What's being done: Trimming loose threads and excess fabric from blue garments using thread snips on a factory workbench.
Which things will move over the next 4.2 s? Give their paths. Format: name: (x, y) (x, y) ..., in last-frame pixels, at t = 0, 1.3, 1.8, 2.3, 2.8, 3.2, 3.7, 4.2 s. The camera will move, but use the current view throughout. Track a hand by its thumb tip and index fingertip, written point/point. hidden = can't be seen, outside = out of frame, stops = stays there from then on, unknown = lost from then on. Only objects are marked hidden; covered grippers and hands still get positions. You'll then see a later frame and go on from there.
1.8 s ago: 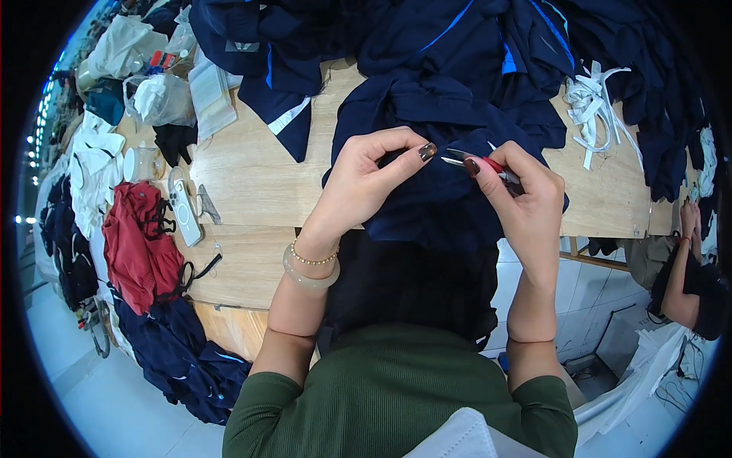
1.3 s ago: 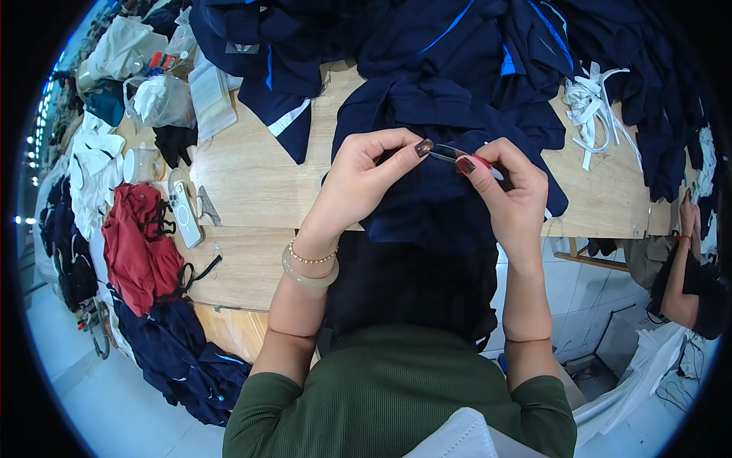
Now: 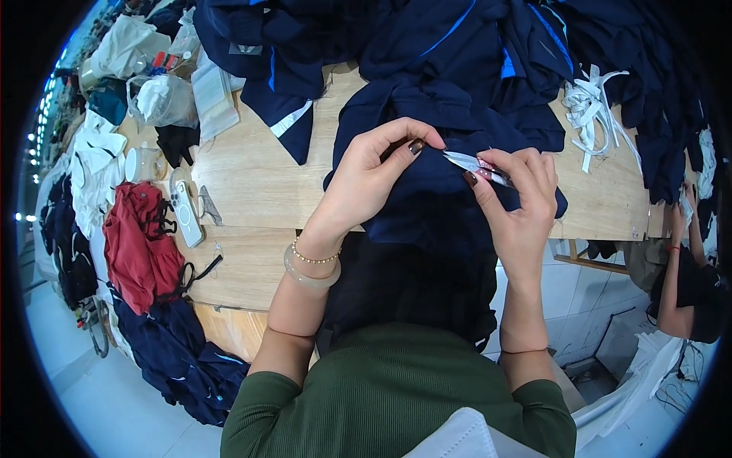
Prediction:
red-handled thread snips: (480, 168) (466, 169) (489, 164) (478, 180) (454, 162) (486, 124) (444, 90) (479, 109)
left hand: (419, 147)/(436, 144) (417, 146)/(435, 131) (428, 172)/(434, 116) (424, 172)/(427, 109) (419, 168)/(417, 112) (421, 168)/(426, 126) (416, 138)/(414, 123) (396, 125)/(403, 122)
right hand: (472, 179)/(486, 161) (459, 178)/(473, 160) (493, 173)/(492, 164) (482, 182)/(482, 172) (442, 165)/(452, 149) (465, 139)/(456, 135) (427, 109)/(418, 115) (480, 115)/(478, 97)

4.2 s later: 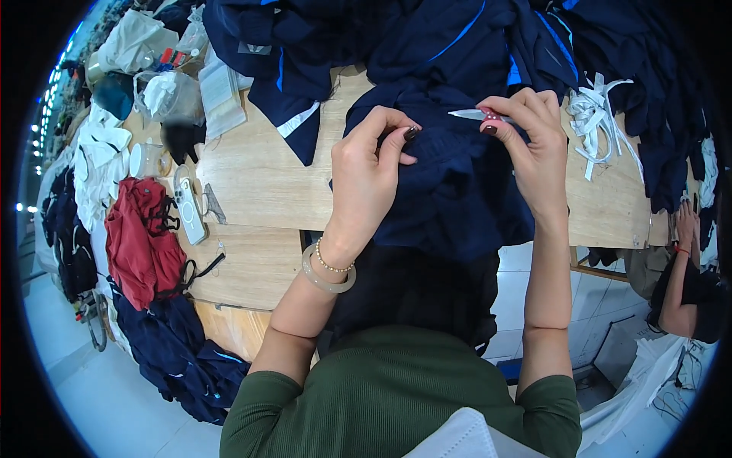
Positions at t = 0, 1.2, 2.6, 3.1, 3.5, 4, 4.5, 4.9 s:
red-handled thread snips: (486, 116) (459, 130) (524, 129) (484, 131) (456, 176) (530, 136) (485, 167) (472, 131)
left hand: (404, 129)/(410, 126) (401, 128)/(412, 127) (444, 204)/(456, 173) (413, 167)/(417, 122) (424, 164)/(430, 124) (419, 166)/(426, 127) (421, 168)/(424, 133) (424, 167)/(429, 154)
right hand: (487, 122)/(486, 104) (462, 140)/(457, 119) (531, 130)/(502, 132) (467, 130)/(456, 129) (449, 170)/(452, 157) (503, 137)/(495, 134) (461, 171)/(461, 163) (449, 146)/(443, 144)

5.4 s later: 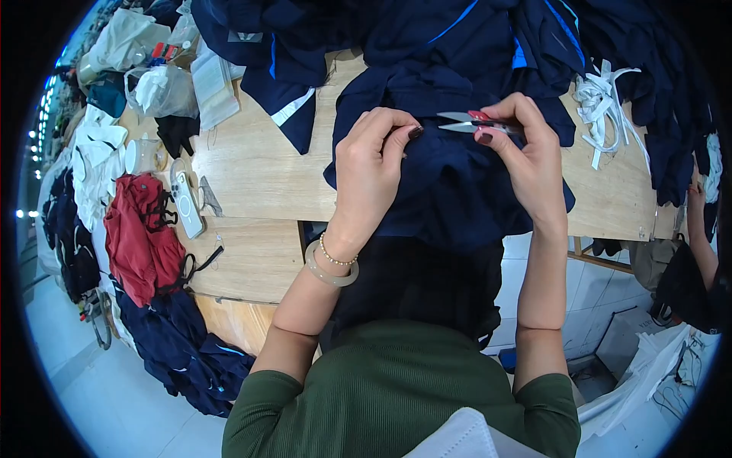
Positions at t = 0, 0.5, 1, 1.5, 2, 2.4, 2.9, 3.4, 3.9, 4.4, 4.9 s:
red-handled thread snips: (478, 123) (466, 127) (467, 125) (455, 126) (501, 110) (495, 133) (491, 151) (487, 149) (484, 148) (475, 147) (496, 121)
left hand: (408, 126)/(411, 125) (409, 124)/(414, 123) (409, 118)/(413, 122) (409, 117)/(413, 123) (409, 140)/(409, 138) (430, 161)/(438, 131) (424, 157)/(434, 119) (423, 155)/(432, 120) (420, 154)/(430, 118) (421, 155)/(428, 122) (421, 156)/(432, 134)
right hand: (481, 127)/(492, 123) (467, 137)/(487, 124) (468, 134)/(487, 124) (458, 135)/(476, 121) (499, 116)/(504, 112) (491, 145)/(507, 128) (484, 164)/(503, 144) (480, 163)/(499, 143) (478, 162)/(495, 140) (468, 160)/(486, 138) (487, 135)/(497, 115)

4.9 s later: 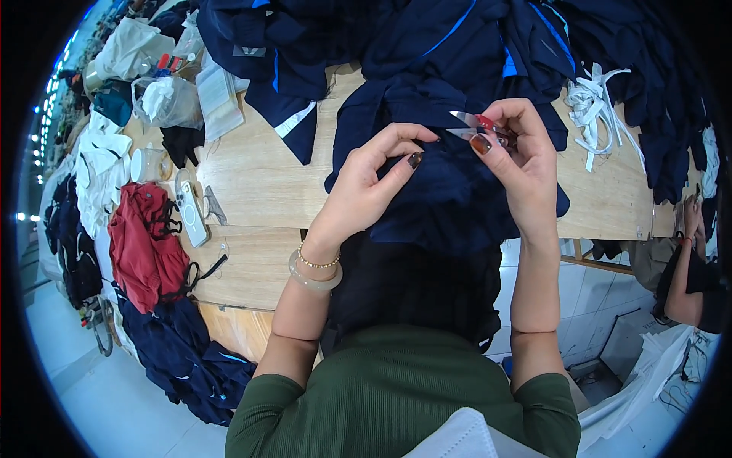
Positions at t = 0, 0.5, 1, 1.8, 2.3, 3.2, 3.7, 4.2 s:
red-handled thread snips: (484, 128) (490, 138) (472, 148) (472, 142) (460, 127) (477, 105) (515, 141) (482, 194)
left hand: (415, 164)/(425, 143) (403, 149)/(404, 148) (421, 186)/(419, 147) (422, 168)/(418, 153) (390, 136)/(397, 134) (363, 120)/(376, 131) (437, 205)/(443, 168) (426, 192)/(429, 140)
right hand: (475, 141)/(485, 122) (474, 154)/(486, 130) (442, 161)/(445, 148) (439, 154)/(437, 155) (462, 130)/(473, 123) (475, 121)/(480, 114) (512, 152)/(514, 140) (475, 204)/(486, 187)

